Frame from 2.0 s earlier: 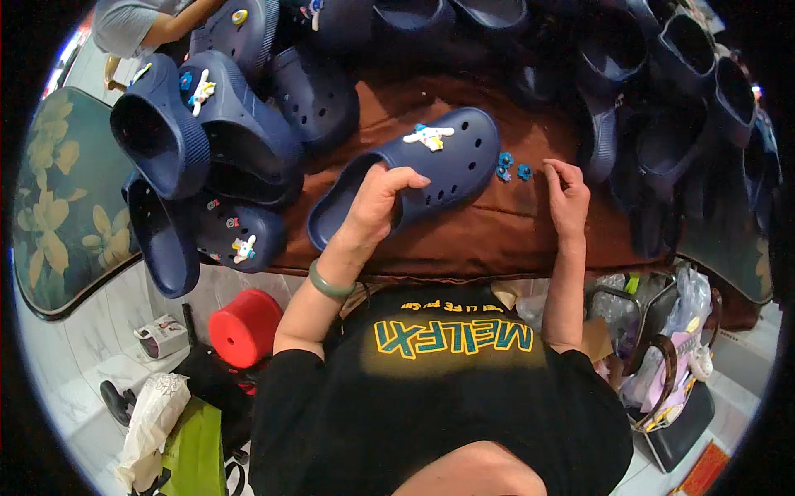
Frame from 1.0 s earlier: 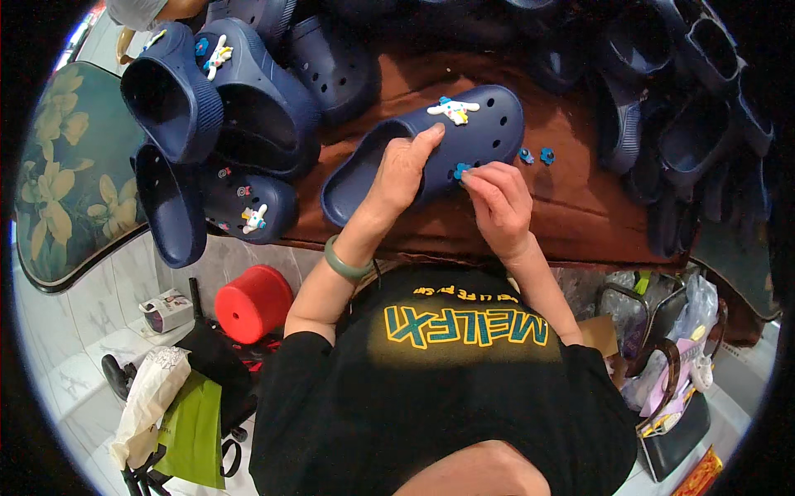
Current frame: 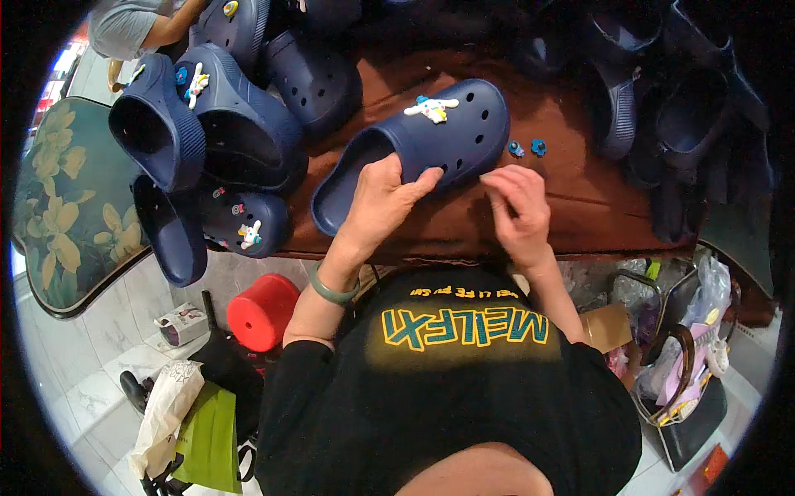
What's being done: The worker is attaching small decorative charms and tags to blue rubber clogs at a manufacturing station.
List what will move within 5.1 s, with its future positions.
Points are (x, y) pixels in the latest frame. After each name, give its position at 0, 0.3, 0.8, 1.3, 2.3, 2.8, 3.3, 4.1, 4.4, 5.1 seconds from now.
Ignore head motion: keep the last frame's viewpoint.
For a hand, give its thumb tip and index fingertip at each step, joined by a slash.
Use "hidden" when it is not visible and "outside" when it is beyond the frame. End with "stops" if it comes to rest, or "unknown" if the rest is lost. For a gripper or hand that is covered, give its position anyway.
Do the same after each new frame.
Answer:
blue flower charm with pink center: hidden hidden (439, 182) (443, 171) (437, 164) (445, 168) stops
round blue and pink charm: (517, 149) (517, 149) (517, 149) (517, 149) (517, 149) (509, 148) (477, 139) stops
blue flower charm: (538, 146) (538, 146) (538, 146) (538, 146) (538, 146) (538, 146) (538, 146) (538, 146) (538, 146) (515, 136)
left hand: (435, 174)/(422, 161) (434, 170)/(419, 156) (434, 170)/(435, 161) (444, 174)/(444, 163) (444, 172)/(437, 159) (443, 173)/(436, 158) (443, 176)/(436, 163) (442, 172)/(436, 159) stops
right hand: (493, 191)/(489, 179) (524, 168)/(524, 159) (439, 190)/(441, 169) (451, 188)/(451, 166) (462, 194)/(454, 157) (508, 156)/(514, 142) (484, 151)/(482, 137) (486, 171)/(473, 138) (502, 172)/(501, 157) (516, 140)/(518, 128)

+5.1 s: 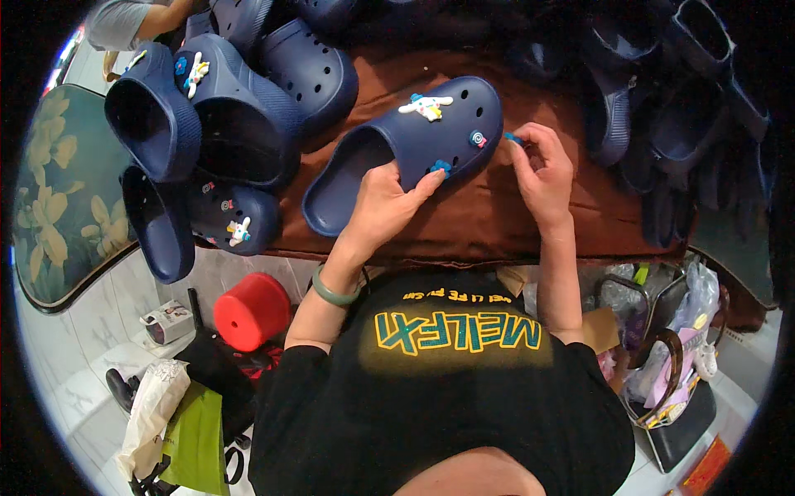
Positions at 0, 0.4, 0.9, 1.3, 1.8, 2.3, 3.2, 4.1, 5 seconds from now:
navy clog with white bunny charm: (405, 151) (403, 151) (399, 147) (402, 145) (398, 155) (397, 156) (403, 167) stops
blue flower charm with pink center: (440, 167) (444, 172) (445, 172) (439, 174) (445, 169) (447, 171) (447, 192) stops
round blue and pink charm: (477, 139) hidden hidden hidden hidden hidden hidden (482, 159) (482, 157)
blue flower charm: (513, 139) hidden hidden hidden hidden hidden hidden (508, 126) (470, 113)
left hand: (440, 173)/(431, 155) (443, 173)/(436, 158) (437, 152)/(446, 140) (428, 145)/(440, 137) (440, 142)/(456, 130) (438, 143)/(454, 136) (433, 172)/(456, 163) (431, 169)/(450, 154) (430, 174)/(456, 168)
right hand: (513, 143)/(516, 130) (481, 141)/(488, 136) (486, 149)/(480, 130) (486, 177)/(477, 137) (499, 170)/(484, 130) (495, 176)/(482, 130) (480, 157)/(495, 157) (513, 129)/(510, 113) (484, 118)/(482, 107)

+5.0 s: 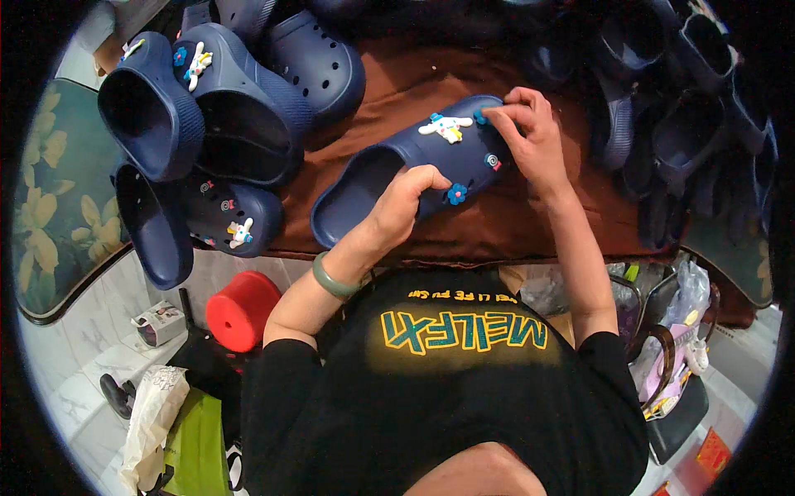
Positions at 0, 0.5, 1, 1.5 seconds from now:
left hand: (441, 176)/(465, 171) (444, 183)/(461, 194) (434, 178)/(451, 187) (448, 175)/(462, 159)
right hand: (492, 122)/(490, 111) (485, 132)/(473, 104) (485, 131)/(472, 109) (492, 126)/(477, 102)

